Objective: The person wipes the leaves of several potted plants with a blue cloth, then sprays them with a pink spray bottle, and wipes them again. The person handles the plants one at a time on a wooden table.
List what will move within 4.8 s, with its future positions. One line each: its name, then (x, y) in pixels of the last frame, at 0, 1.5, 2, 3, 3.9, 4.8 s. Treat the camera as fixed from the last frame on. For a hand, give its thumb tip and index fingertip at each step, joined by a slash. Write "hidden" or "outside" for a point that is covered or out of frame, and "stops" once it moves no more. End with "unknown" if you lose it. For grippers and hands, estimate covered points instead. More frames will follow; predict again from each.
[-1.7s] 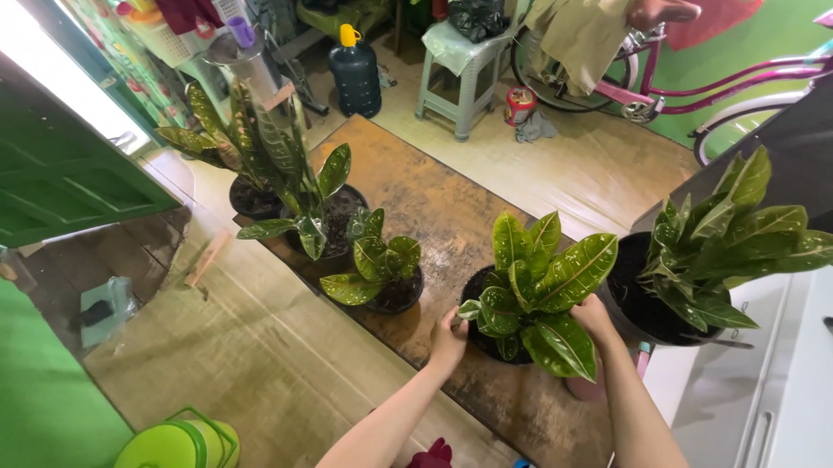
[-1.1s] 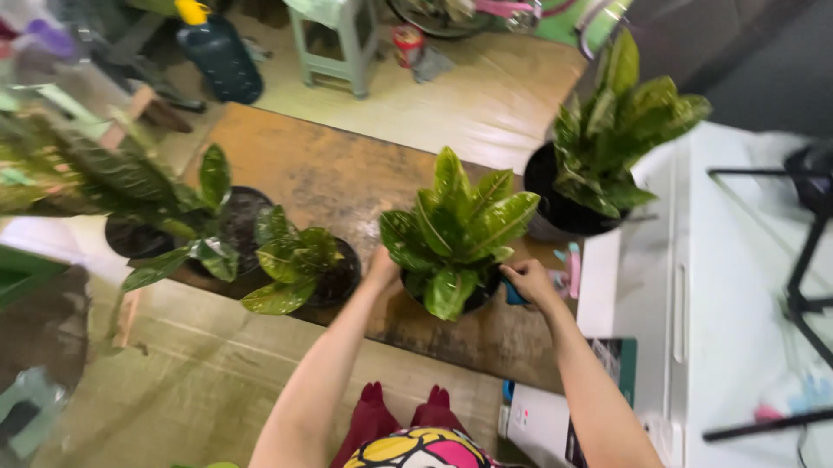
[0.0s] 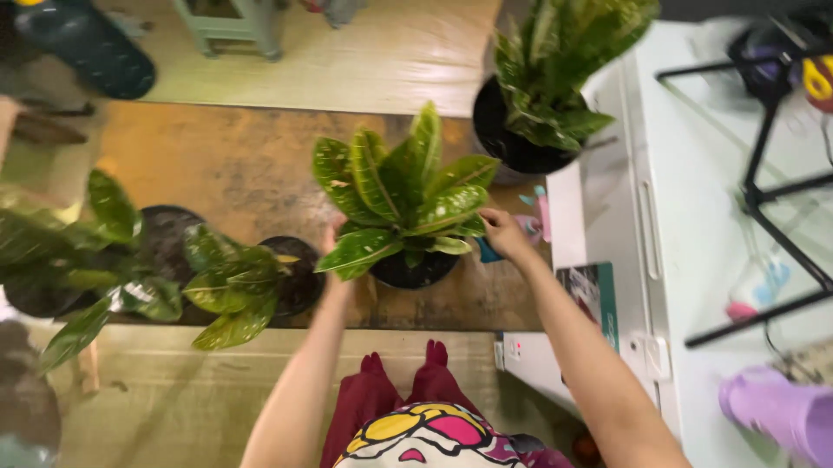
potted plant with long speckled leaves: (410, 224) (398, 215) (395, 201) stops
blue cloth: (491, 248) (491, 248) (469, 293) (446, 253) (437, 242) (522, 222)
left hand: (337, 224)/(328, 219) (354, 209)/(364, 189) (328, 241)/(344, 244) (417, 236)/(441, 228) (418, 243)/(435, 236) (441, 278)/(445, 285)
right hand: (476, 219)/(473, 214) (439, 265)/(445, 270) (449, 310)/(444, 271) (452, 263)/(433, 257) (440, 248)/(424, 244) (516, 218)/(526, 208)

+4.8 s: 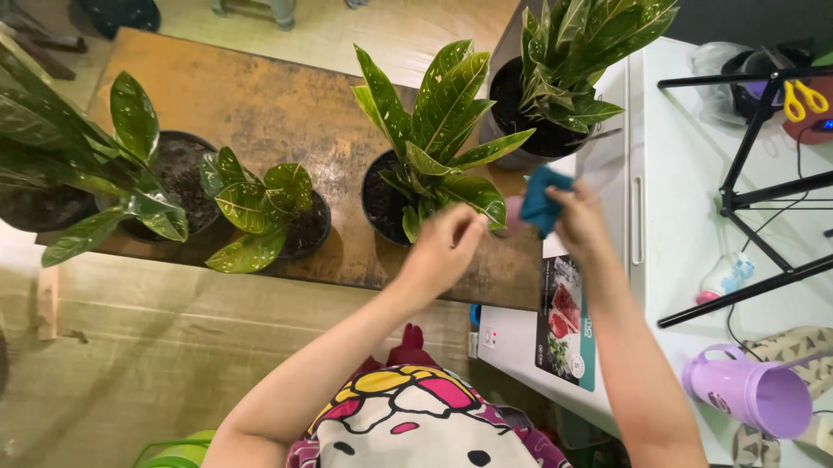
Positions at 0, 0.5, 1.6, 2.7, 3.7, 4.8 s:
blue cloth: (544, 199) hidden (506, 209) (506, 221) (486, 204) (488, 203)
left hand: (484, 224)/(484, 232) (497, 198)/(465, 184) (532, 220)/(485, 173) (485, 202)/(481, 183) (473, 202)/(473, 175) (479, 192)/(483, 182)
right hand: (546, 187)/(556, 179) (488, 202)/(478, 198) (516, 216)/(507, 207) (511, 212)/(522, 197) (477, 199)/(488, 190) (480, 197)/(492, 181)

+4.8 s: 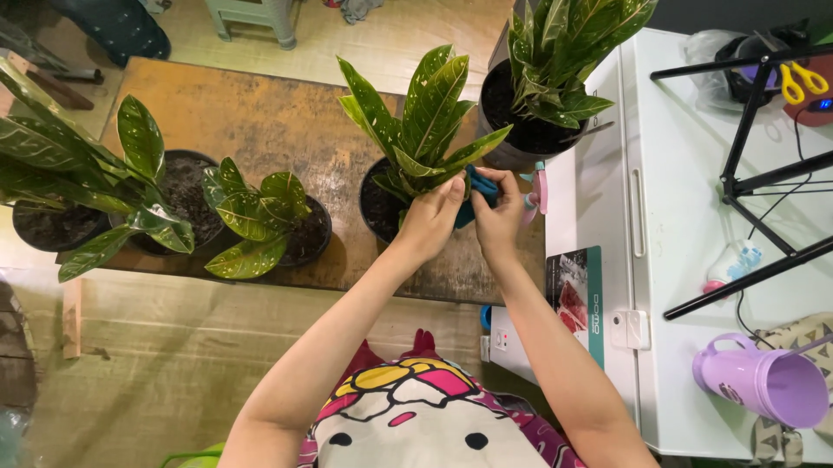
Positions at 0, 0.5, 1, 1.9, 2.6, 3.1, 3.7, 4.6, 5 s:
potted plant with long speckled leaves: (411, 173) (411, 173) (411, 173) (422, 141) (442, 86) (441, 82) (462, 82) stops
small potted plant with speckled leaves: (279, 224) (279, 224) (279, 224) (279, 224) (279, 224) (279, 224) (279, 224) (279, 224) (313, 217)
blue cloth: (476, 195) (509, 240) (465, 279) (460, 239) (468, 188) (465, 180) (464, 184) (398, 219) (396, 230)
left hand: (461, 183)/(469, 174) (409, 233)/(398, 242) (365, 224)/(355, 221) (390, 195)/(368, 181) (404, 136)/(392, 121) (402, 134)/(387, 119) (408, 152)/(411, 165) (305, 265)/(300, 263) (305, 254)/(301, 251)
right hand: (469, 190)/(479, 173) (509, 220)/(505, 216) (441, 238)/(449, 226) (445, 207)/(454, 198) (463, 149)/(475, 146) (457, 142)/(469, 140) (447, 150)/(446, 146) (360, 201)/(361, 198) (363, 209)/(362, 205)

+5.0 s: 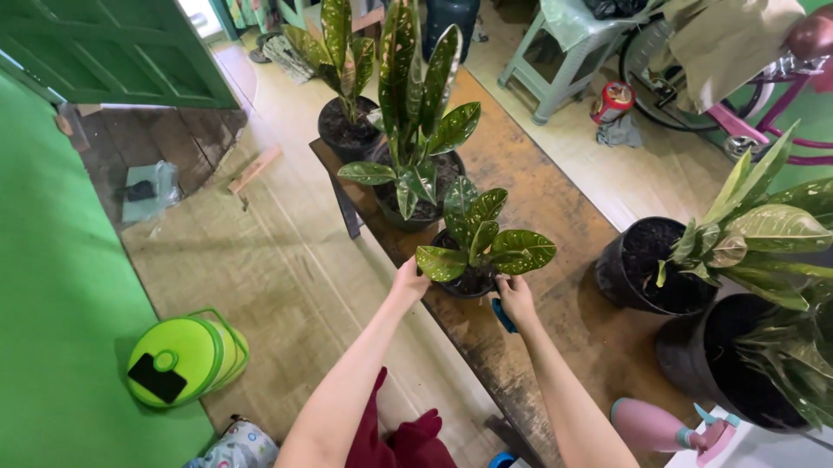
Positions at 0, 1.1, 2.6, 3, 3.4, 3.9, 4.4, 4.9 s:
small potted plant with speckled leaves: (471, 255) (552, 313) (583, 356) stops
blue cloth: (504, 315) (547, 379) outside outside stops
pink spray bottle: (656, 426) (656, 426) (656, 426) (660, 439) (655, 440) outside outside outside
left hand: (431, 268)/(429, 262) (511, 311)/(507, 290) (599, 447)/(611, 438) (619, 423)/(627, 410) (561, 448)/(555, 433) (509, 370)/(504, 358) (516, 370)/(520, 342) (507, 368)/(518, 349)
right hand: (498, 277)/(498, 273) (560, 350)/(564, 352) outside (642, 455)/(681, 463) (656, 427)/(666, 429) (668, 447)/(693, 434) (573, 439)/(578, 433) (548, 437)/(550, 434)

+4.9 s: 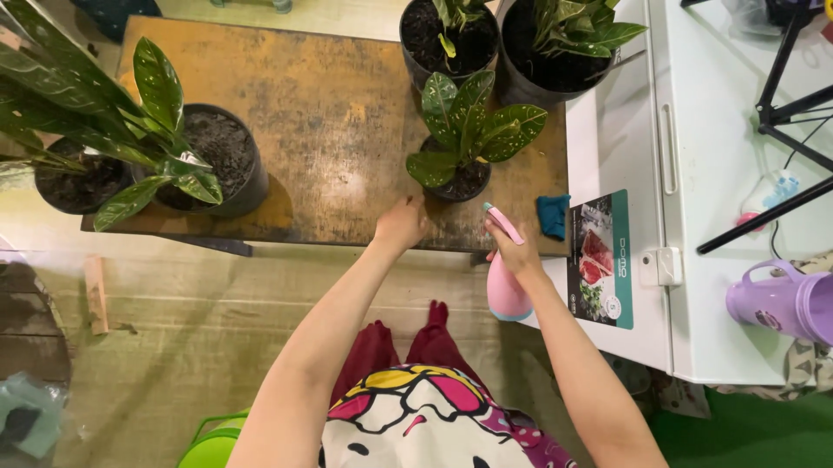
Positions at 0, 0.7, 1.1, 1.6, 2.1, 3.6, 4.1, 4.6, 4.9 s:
pink spray bottle: (508, 277) (521, 252) (523, 255) (509, 260) (504, 258) (503, 252) (506, 257) (513, 260) (513, 253)
left hand: (424, 217)/(419, 197) (433, 145)/(431, 152) (430, 145)/(437, 138) (421, 157)/(436, 144) (429, 154)/(444, 140) stops
right hand: (486, 226)/(487, 224) (492, 210)/(489, 209) (490, 215)/(487, 213) (483, 217)/(480, 222) (480, 208)/(477, 213) (477, 207)/(474, 210) (470, 213)/(470, 216) (481, 215)/(482, 224) (491, 206)/(487, 213)

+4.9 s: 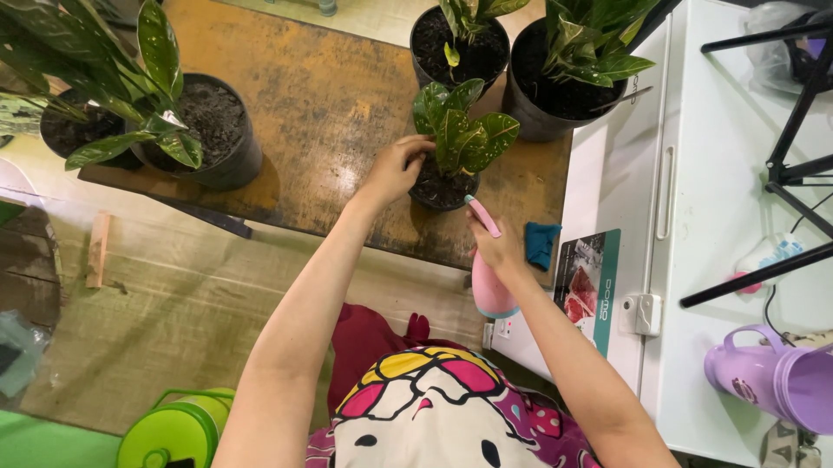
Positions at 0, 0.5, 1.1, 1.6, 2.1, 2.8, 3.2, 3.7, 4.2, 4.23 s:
pink spray bottle: (491, 273) (490, 276) (489, 279) (496, 286) (500, 291) (503, 281) (509, 279) (507, 283) (509, 287) (509, 290)
left hand: (420, 157)/(434, 147) (420, 161)/(436, 149) (420, 165)/(430, 153) (425, 186)/(410, 170) (422, 193)/(405, 188) (419, 193)/(406, 197) stops
right hand: (469, 219)/(467, 225) (466, 222)/(464, 232) (457, 226)/(456, 233) (465, 237)/(462, 238) (472, 236)/(468, 231) (480, 217)/(481, 226) (485, 215)/(485, 222) (490, 217)/(487, 231) (484, 227)/(483, 234) (482, 231)/(481, 234)

